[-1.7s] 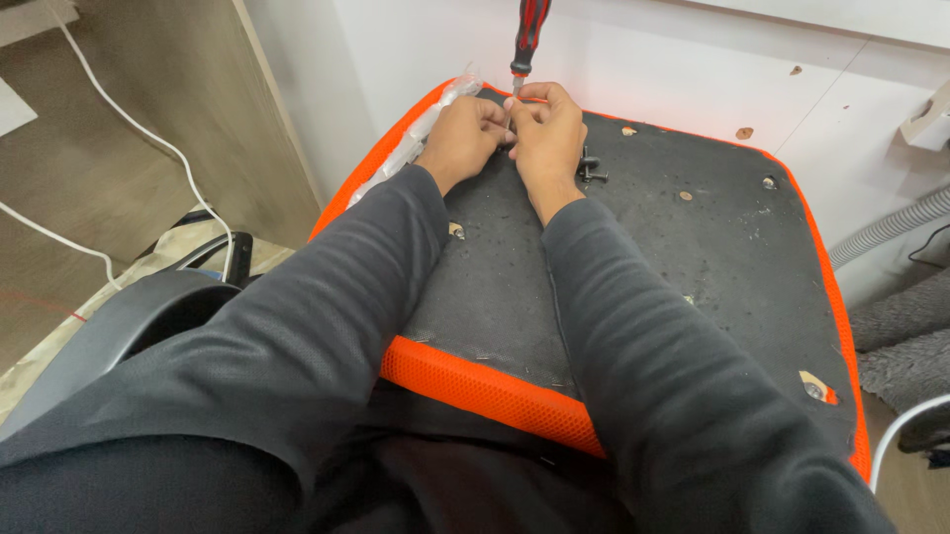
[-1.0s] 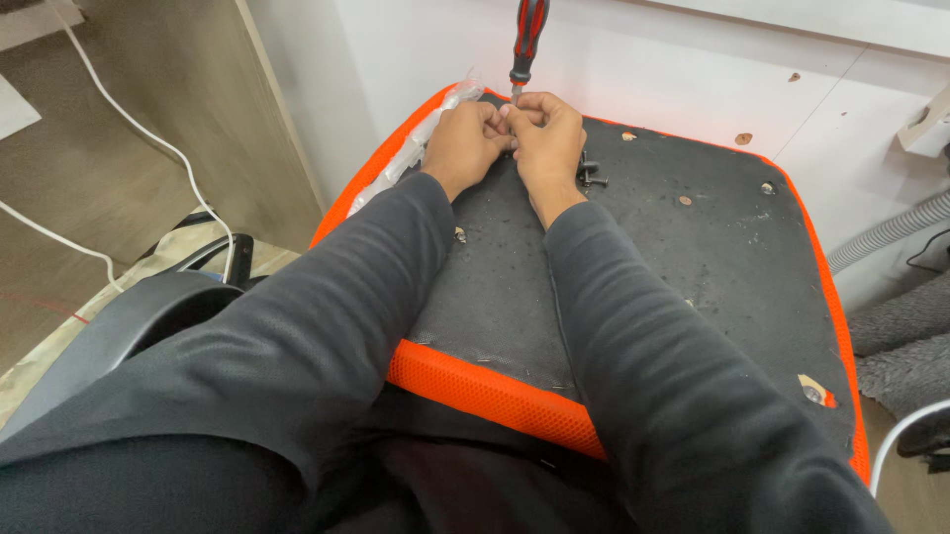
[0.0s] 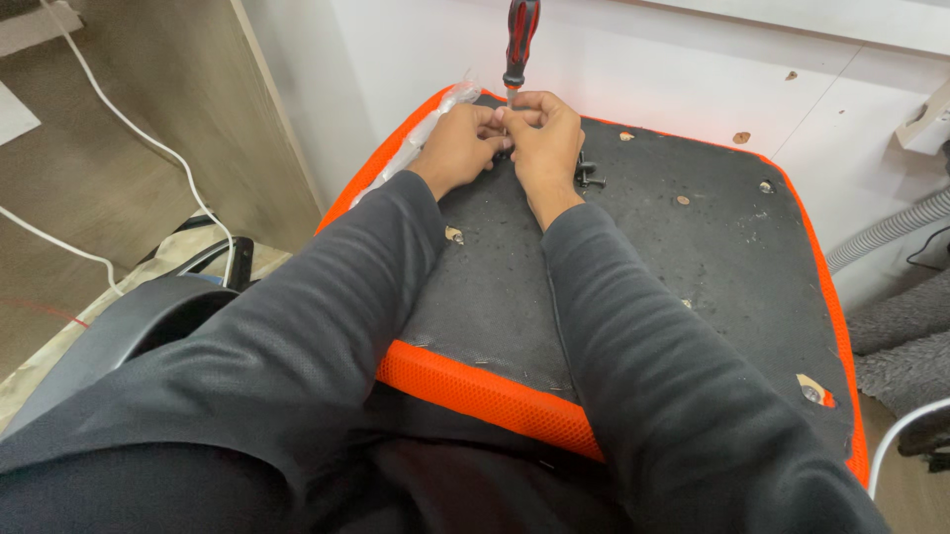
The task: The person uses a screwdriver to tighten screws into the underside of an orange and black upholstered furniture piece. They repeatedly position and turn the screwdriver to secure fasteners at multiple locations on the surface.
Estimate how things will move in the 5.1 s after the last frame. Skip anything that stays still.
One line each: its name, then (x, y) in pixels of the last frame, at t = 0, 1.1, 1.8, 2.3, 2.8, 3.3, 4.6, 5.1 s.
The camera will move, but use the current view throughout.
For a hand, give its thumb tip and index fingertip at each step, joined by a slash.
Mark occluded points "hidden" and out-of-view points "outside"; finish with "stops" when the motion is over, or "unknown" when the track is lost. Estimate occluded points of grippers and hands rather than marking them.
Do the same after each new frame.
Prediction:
red and black screwdriver: (514, 73) (522, 72) (569, 89) (566, 97) (555, 94) (550, 96) (552, 101) (545, 105)
left hand: (511, 137)/(510, 132) (502, 144)/(501, 139) (486, 147)/(497, 129) (492, 150)/(493, 134) (490, 150)/(493, 133) (485, 142)/(492, 131) stops
right hand: (500, 109)/(511, 104) (502, 113)/(511, 109) (536, 109)/(557, 85) (534, 112)/(549, 93) (523, 115)/(533, 98) (524, 114)/(534, 87) (519, 116)/(525, 96) (510, 121)/(516, 104)

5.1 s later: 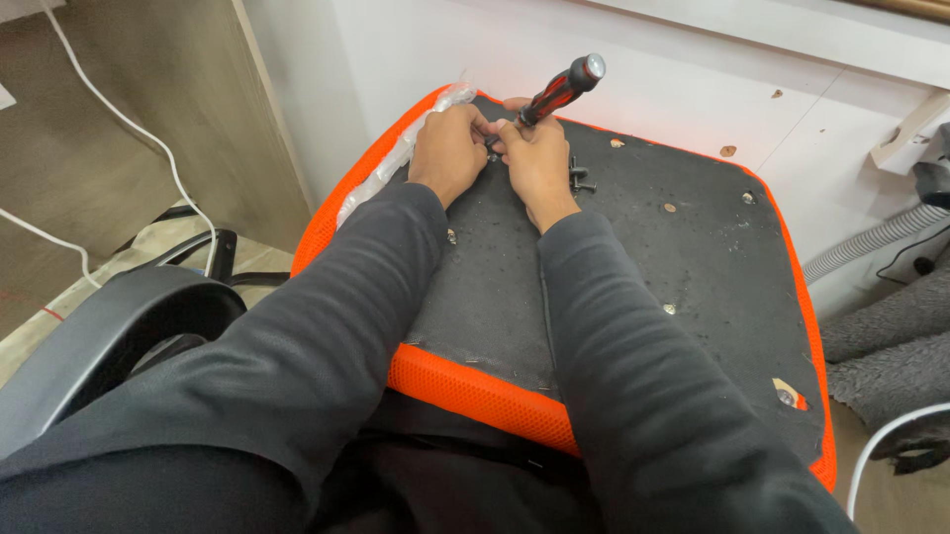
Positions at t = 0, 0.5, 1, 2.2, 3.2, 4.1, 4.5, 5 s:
red and black screwdriver: (536, 111) (544, 111) (545, 109) (544, 107) (544, 108) (531, 94) (519, 85) (518, 76)
left hand: (477, 145)/(482, 134) (477, 149)/(483, 136) (474, 145)/(482, 137) (476, 145)/(485, 136) (475, 137)/(485, 132) (483, 142)/(496, 129) (494, 143)/(496, 140) (498, 141)/(493, 144)

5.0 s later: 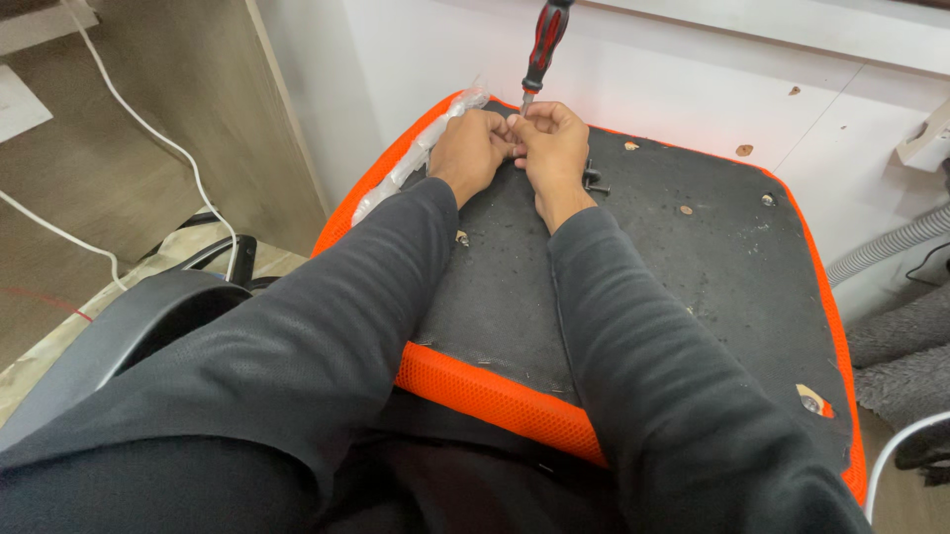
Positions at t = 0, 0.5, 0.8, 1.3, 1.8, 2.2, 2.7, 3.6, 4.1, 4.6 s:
left hand: (513, 145)/(508, 148) (515, 148)/(514, 136) (514, 145)/(512, 147) (516, 147)/(507, 148) (516, 99)/(527, 78) (519, 98)/(532, 87) (522, 108)/(528, 97) (522, 123)/(526, 114) (513, 121)/(522, 112) (519, 125)/(518, 115)
right hand: (513, 117)/(522, 116) (516, 118)/(520, 110) (512, 118)/(518, 111) (514, 123)/(521, 117) (516, 123)/(521, 123) (512, 128)/(520, 128) (518, 137)/(527, 129) (545, 182)/(566, 133) (562, 184)/(555, 174) (555, 181)/(554, 173)

